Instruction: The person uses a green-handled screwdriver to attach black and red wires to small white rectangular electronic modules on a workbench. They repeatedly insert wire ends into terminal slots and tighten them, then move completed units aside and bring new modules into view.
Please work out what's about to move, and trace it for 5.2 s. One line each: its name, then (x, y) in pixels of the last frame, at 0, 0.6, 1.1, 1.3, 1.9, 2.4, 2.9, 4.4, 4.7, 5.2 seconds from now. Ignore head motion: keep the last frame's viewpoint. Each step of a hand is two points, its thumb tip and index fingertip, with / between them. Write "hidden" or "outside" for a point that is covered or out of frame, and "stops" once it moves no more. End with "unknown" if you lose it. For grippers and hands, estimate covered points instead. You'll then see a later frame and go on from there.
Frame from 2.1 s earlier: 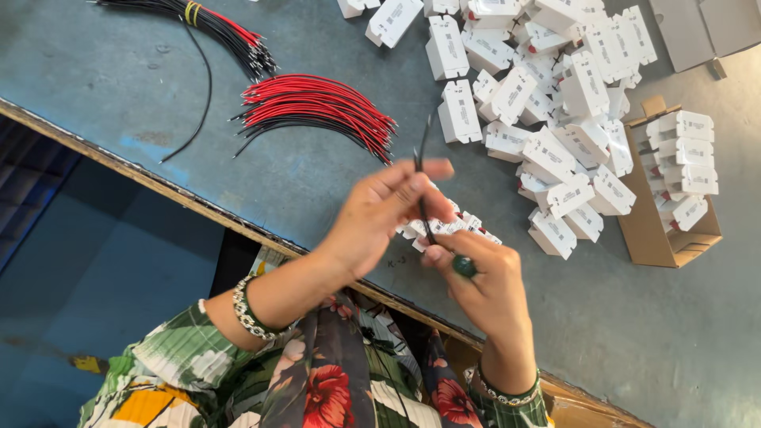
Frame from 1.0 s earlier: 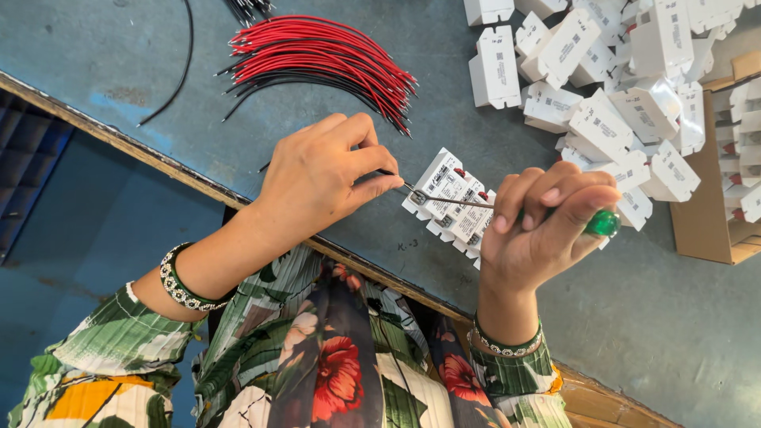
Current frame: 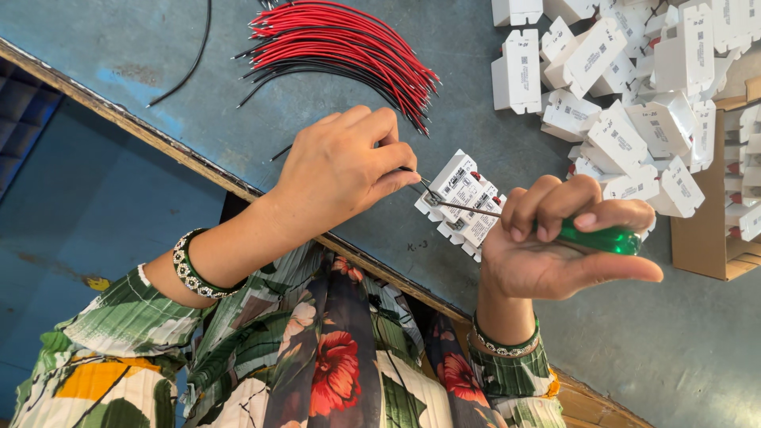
green-handled screwdriver: (556, 232) (546, 237) (537, 239) (538, 236) (541, 234) (541, 237) (537, 236) (538, 232) (537, 232) (583, 231)
black wire: (351, 149) (350, 149) (354, 150) (355, 149) (362, 158) (364, 171) (363, 170) (363, 174) (364, 174) (357, 160)
black wire: (351, 149) (350, 149) (354, 152) (355, 151) (357, 158) (357, 169) (370, 173) (382, 179) (387, 179) (384, 160)
left hand: (416, 183)/(400, 170) (418, 183)/(402, 170) (419, 187)/(407, 170) (419, 185)/(407, 171) (432, 195)/(422, 177) (427, 196)/(415, 183) (428, 199)/(418, 182) (429, 195)/(420, 176) (427, 200)/(425, 182) (426, 159)/(413, 153)
right hand: (669, 280)/(590, 219) (642, 293)/(577, 228) (611, 296)/(560, 231) (615, 288)/(559, 228) (628, 291)/(563, 227) (630, 295)/(565, 229) (625, 294)/(560, 229) (626, 290)/(560, 225) (627, 291)/(560, 225) (700, 282)/(617, 223)

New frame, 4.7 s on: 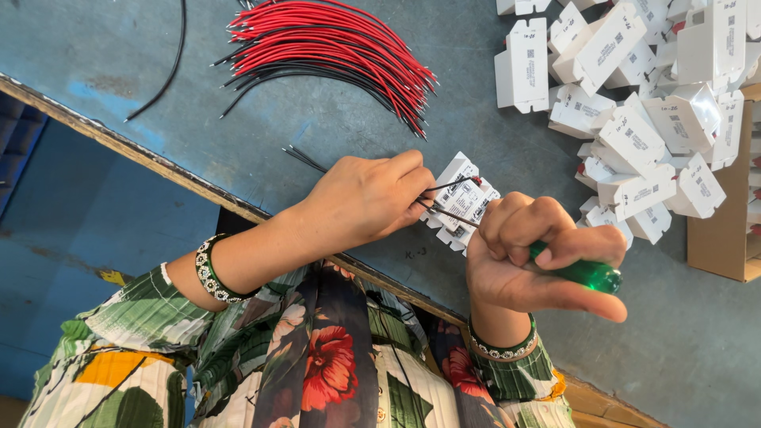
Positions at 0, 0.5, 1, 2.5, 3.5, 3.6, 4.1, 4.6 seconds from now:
green-handled screwdriver: (537, 251) (589, 249) (577, 263) (569, 275) (569, 290) (576, 289) (638, 295) (614, 303)
white electronic module: (449, 183) (449, 183) (468, 150) (464, 157) stops
white electronic module: (468, 206) (468, 206) (468, 206) (468, 206) (493, 200) (512, 184) (509, 174) (509, 174)
black wire: (357, 184) (349, 170) (361, 178) (364, 148) stops
black wire: (383, 187) (379, 168) (359, 192) (365, 209) (384, 178) (396, 211) (448, 145) (448, 145)
left hand: (423, 212)/(420, 194) (420, 172)/(407, 165) (409, 213)/(444, 198) (435, 238)/(429, 224) (413, 210)/(427, 183) (408, 238)/(432, 200) (451, 274)/(439, 246) (413, 240)/(413, 232)
right hand: (632, 320)/(562, 244) (715, 310)/(626, 242) (668, 328)/(595, 259) (691, 327)/(591, 283) (650, 342)/(572, 284) (662, 361)/(592, 293) outside/(671, 304) (735, 361)/(639, 309)

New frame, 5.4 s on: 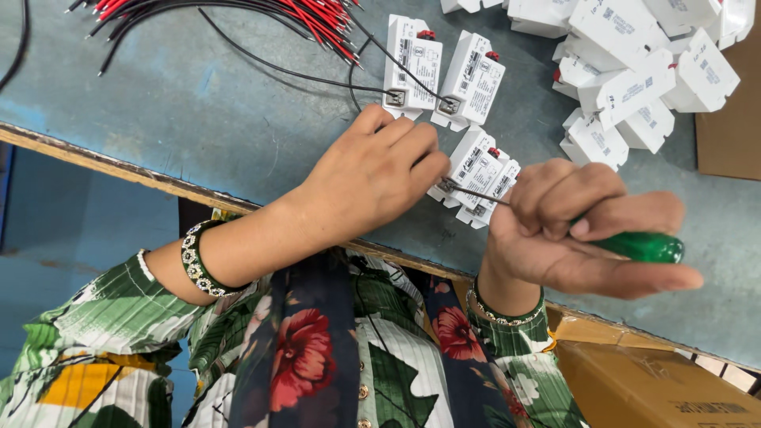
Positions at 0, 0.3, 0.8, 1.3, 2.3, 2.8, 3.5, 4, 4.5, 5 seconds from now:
green-handled screwdriver: (575, 228) (574, 227) (559, 232) (558, 234) (625, 233) (649, 216) (648, 209) (650, 207) (630, 235) (610, 249)
black wire: (375, 137) (377, 130) (382, 123) (389, 126) (394, 119) stops
black wire: hidden hidden hidden hidden hidden hidden hidden outside outside (374, 197)
left hand: (427, 178)/(428, 170) (427, 182)/(431, 172) (443, 179)/(453, 165) (450, 182)/(456, 169) (346, 114)/(345, 72) (204, 53)/(188, 32) (269, 22)/outside (309, 56)/(299, 40) (324, 46)/(314, 26) (438, 222)/(453, 205)
right hand: (686, 285)/(597, 223) (648, 266)/(597, 222) (648, 286)/(578, 233) (668, 300)/(574, 230) (754, 306)/(658, 230) outside/(676, 209) (741, 233)/(668, 209) (741, 226)/(678, 206) outside/(644, 242) (745, 304)/(624, 260)

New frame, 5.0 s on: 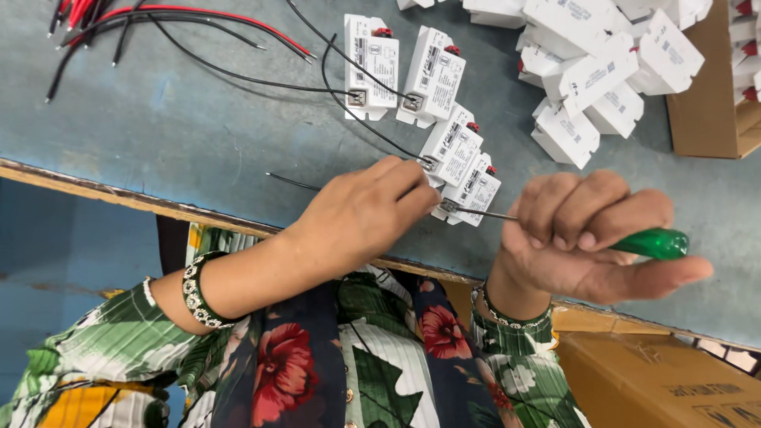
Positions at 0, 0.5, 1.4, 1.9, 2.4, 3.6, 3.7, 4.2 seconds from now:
green-handled screwdriver: (583, 232) (579, 245) (556, 258) (611, 215) (609, 207) (587, 182) (588, 181) (591, 176)
black wire: (351, 196) (355, 193) (363, 197) (359, 193) (367, 188) (375, 185) stops
left hand: (413, 217)/(427, 198) (433, 213)/(425, 199) (438, 213)/(434, 200) (436, 210)/(428, 195) (410, 207)/(401, 193) outside outside outside
right hand: (715, 276)/(597, 241) (693, 291)/(592, 256) (658, 318)/(554, 263) (747, 239)/(638, 221) (744, 231)/(631, 213) (698, 181)/(614, 179) (697, 179)/(613, 180) (699, 172)/(614, 175)

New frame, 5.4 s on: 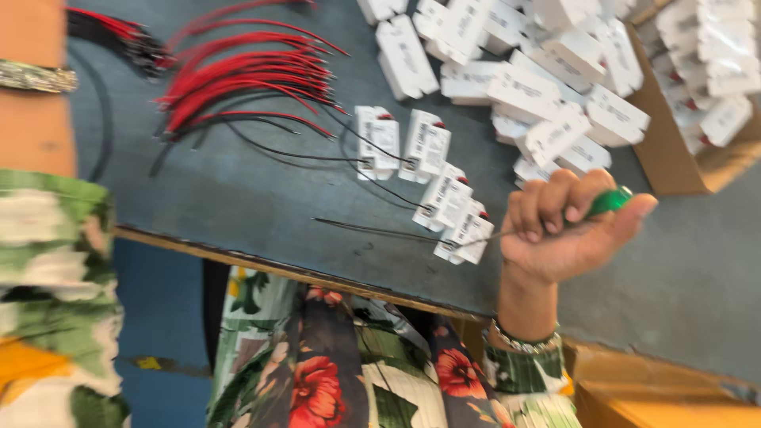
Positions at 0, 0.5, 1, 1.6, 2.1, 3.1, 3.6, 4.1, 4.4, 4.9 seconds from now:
green-handled screwdriver: (568, 215) (566, 212) (571, 207) (351, 195) (284, 79) (575, 284) (567, 281) (555, 297) (555, 297) (558, 291)
bunch of red wires: hidden hidden (208, 23) (183, 47) (141, 130) (390, 240) (391, 241) (397, 243) (405, 243) (402, 242)
right hand: (660, 205)/(581, 215) (659, 201)/(583, 211) (681, 191)/(591, 207) (335, 198)/(330, 187) (280, 88)/(266, 56) (710, 320)/(592, 291) (705, 332)/(588, 287) (659, 359)/(566, 290) (646, 364)/(564, 288) (660, 357)/(570, 286)

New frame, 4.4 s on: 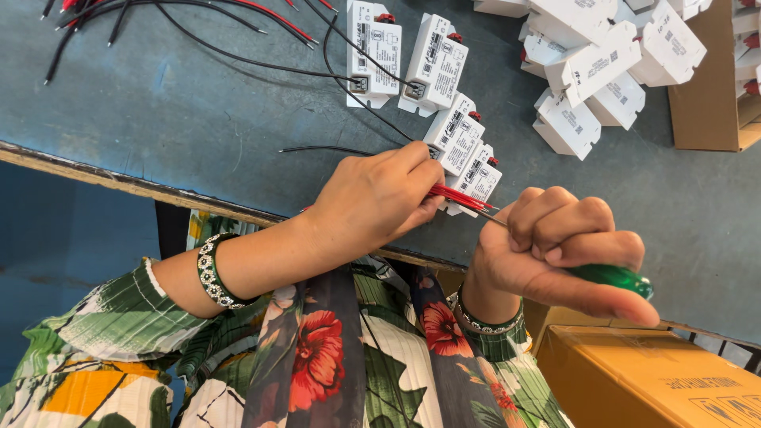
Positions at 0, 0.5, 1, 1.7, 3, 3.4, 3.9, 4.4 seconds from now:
green-handled screwdriver: (559, 256) (562, 250) (576, 241) (586, 204) (565, 210) (559, 215) (556, 214) (587, 194)
white electronic module: (474, 181) (474, 181) (502, 164) (515, 148) stops
black wire: (363, 153) (363, 153) (402, 179) (422, 200) stops
bunch of red wires: (398, 188) (396, 186) (351, 145) (357, 142) (367, 143) (374, 147) (380, 152) (367, 147)
left hand: (437, 204)/(427, 185) (442, 201)/(429, 186) (407, 150)/(400, 136) (408, 157)/(397, 130) (407, 152)/(396, 133) (413, 163)/(401, 140) (415, 170)/(406, 141) (412, 155)/(399, 141)
right hand: (644, 329)/(571, 247) (659, 324)/(576, 245) (664, 303)/(592, 231) (748, 275)/(621, 205) (697, 290)/(579, 207) (687, 292)/(574, 208) (679, 286)/(569, 207) (716, 264)/(600, 194)

